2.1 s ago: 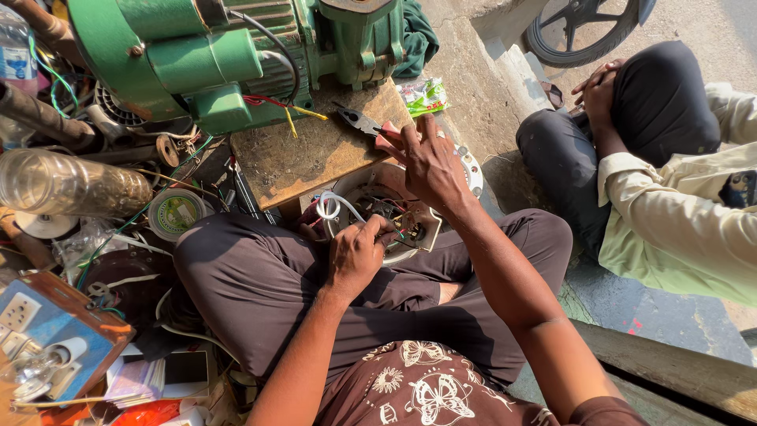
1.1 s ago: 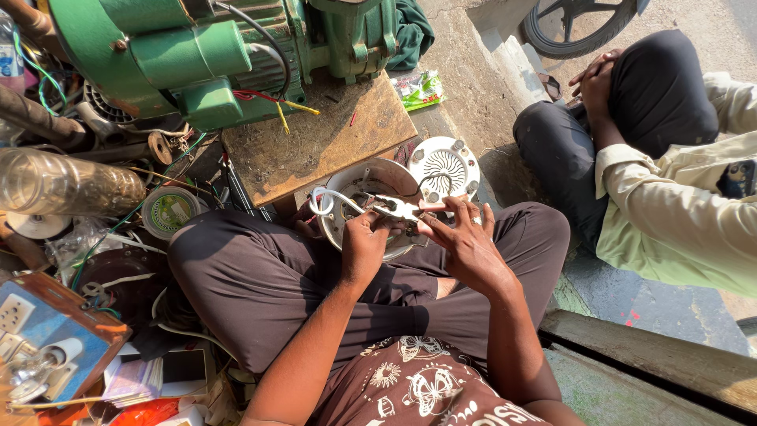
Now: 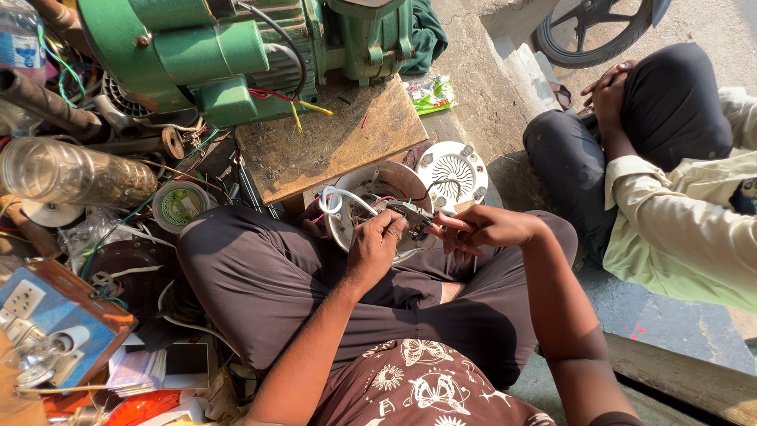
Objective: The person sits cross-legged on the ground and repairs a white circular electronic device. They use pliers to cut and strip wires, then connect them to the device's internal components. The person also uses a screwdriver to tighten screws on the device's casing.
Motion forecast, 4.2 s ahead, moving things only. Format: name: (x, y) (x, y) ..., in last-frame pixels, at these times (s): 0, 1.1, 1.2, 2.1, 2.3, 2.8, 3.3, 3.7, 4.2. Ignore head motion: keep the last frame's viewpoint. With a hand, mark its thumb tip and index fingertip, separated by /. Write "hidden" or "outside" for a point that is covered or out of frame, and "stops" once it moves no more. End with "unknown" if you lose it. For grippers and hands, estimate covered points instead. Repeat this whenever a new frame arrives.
red-handled pliers: (428, 220) (384, 113) (390, 116) stops
left hand: (405, 220)/(400, 227) (382, 223)/(373, 223) (379, 222)/(371, 224) (381, 220)/(374, 217) (379, 220)/(373, 218) (383, 226)/(379, 221) (381, 224)/(377, 217) stops
right hand: (469, 248)/(452, 250) (423, 157)/(404, 123) (406, 176)/(395, 161) (391, 216)/(390, 211) (390, 216)/(390, 209) (391, 216)/(389, 208) (395, 218)/(393, 213) (396, 226)/(397, 223) (396, 216)/(396, 209)

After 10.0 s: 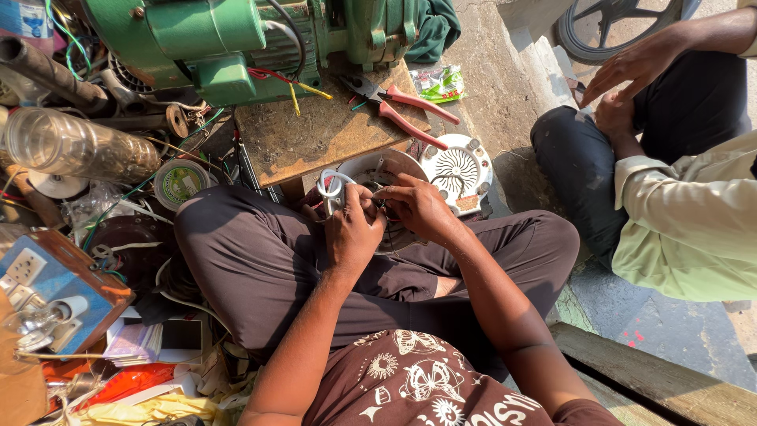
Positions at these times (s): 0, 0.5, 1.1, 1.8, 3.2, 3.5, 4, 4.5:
left hand: (381, 210)/(366, 195) (384, 217)/(374, 193) (389, 212)/(389, 206) (378, 215)/(372, 205) (376, 209)/(374, 203) (378, 210)/(375, 203) stops
right hand: (391, 206)/(378, 193) (396, 206)/(395, 198) (404, 222)/(394, 196) (390, 203)/(390, 198) (398, 214)/(385, 188) (382, 213)/(381, 193) (392, 217)/(385, 193) (395, 207)/(387, 196)

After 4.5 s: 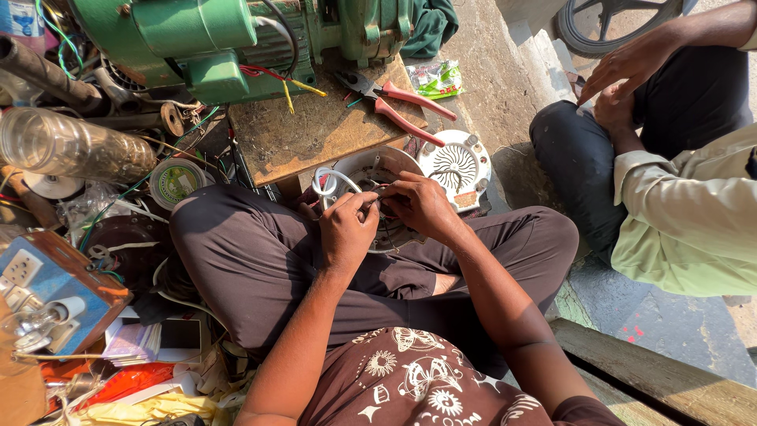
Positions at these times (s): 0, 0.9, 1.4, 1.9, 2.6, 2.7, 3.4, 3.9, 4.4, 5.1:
red-handled pliers: (390, 101) (390, 101) (390, 101) (390, 101) (390, 101) (390, 101) (390, 101) (384, 98) (437, 195) (433, 199)
right hand: (392, 205)/(384, 193) (384, 196)/(384, 193) (390, 209)/(380, 194) (386, 207)/(383, 195) (390, 206)/(379, 191) (389, 205)/(379, 192) (379, 199)/(389, 200) (407, 132)/(399, 99) (458, 198)/(446, 173) (467, 209)/(428, 203)

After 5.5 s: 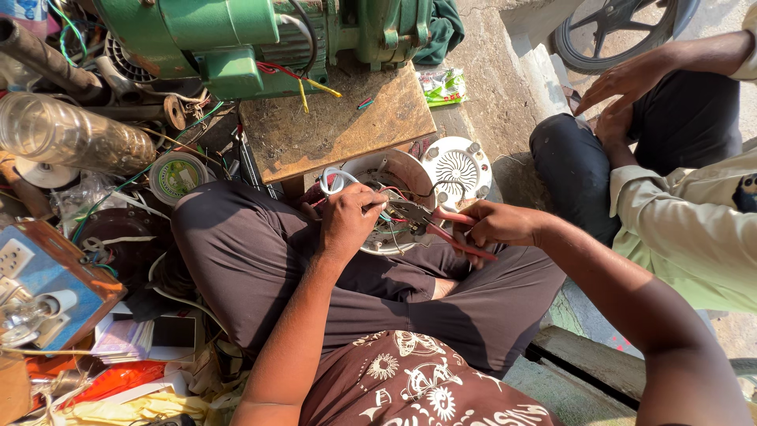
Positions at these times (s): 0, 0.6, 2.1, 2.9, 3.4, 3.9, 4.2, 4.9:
red-handled pliers: (440, 225) (440, 207) (438, 203) (430, 202) (433, 221) (442, 197) (449, 193) (463, 187)
right hand: (480, 241)/(460, 241) (459, 211)/(444, 189) (487, 223)/(451, 202) (464, 211)/(449, 188) (475, 241)/(469, 248) (495, 220)/(452, 204) (500, 216)/(454, 198) (478, 202)/(463, 190)

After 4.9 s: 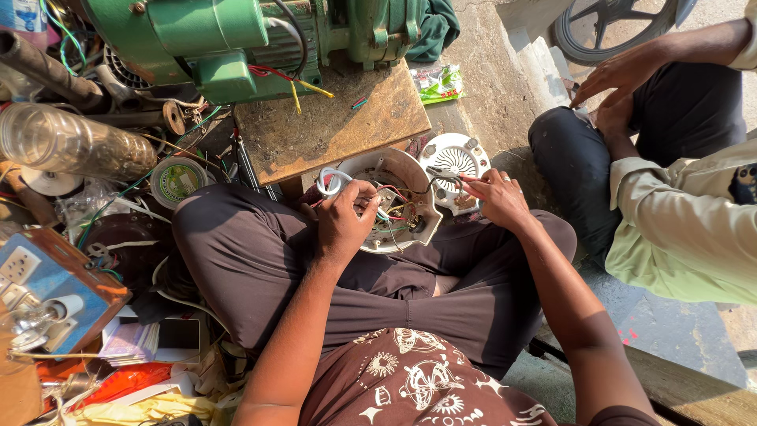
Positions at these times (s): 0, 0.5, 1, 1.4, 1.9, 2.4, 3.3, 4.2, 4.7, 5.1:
red-handled pliers: (461, 181) (454, 179) (505, 151) (496, 148) (501, 158) stops
white round vented cover: (454, 168) (454, 168) (454, 168) (454, 168) (455, 169) (486, 163) (407, 179) (326, 210) (338, 210) (353, 213)
white power cord: (339, 175) (340, 175) (352, 182) (351, 174) (349, 178) (348, 178) hidden (367, 192) (369, 187) (389, 208)
left hand: (379, 198)/(373, 192) (383, 201)/(381, 190) (394, 245)/(409, 237) (394, 216)/(388, 209) (389, 214)/(385, 209) (394, 246)/(391, 227) (357, 200)/(322, 149) (293, 215)/(317, 200) (336, 212)/(358, 190) (319, 210)/(335, 200)
right hand: (480, 195)/(465, 184) (468, 196)/(459, 181) (507, 170)/(504, 147) (488, 177)/(492, 154) (470, 164)/(485, 161) (522, 147)/(519, 147) (463, 207)/(460, 195) (386, 235)/(384, 228) (387, 228)/(384, 219) (393, 221)/(394, 213)

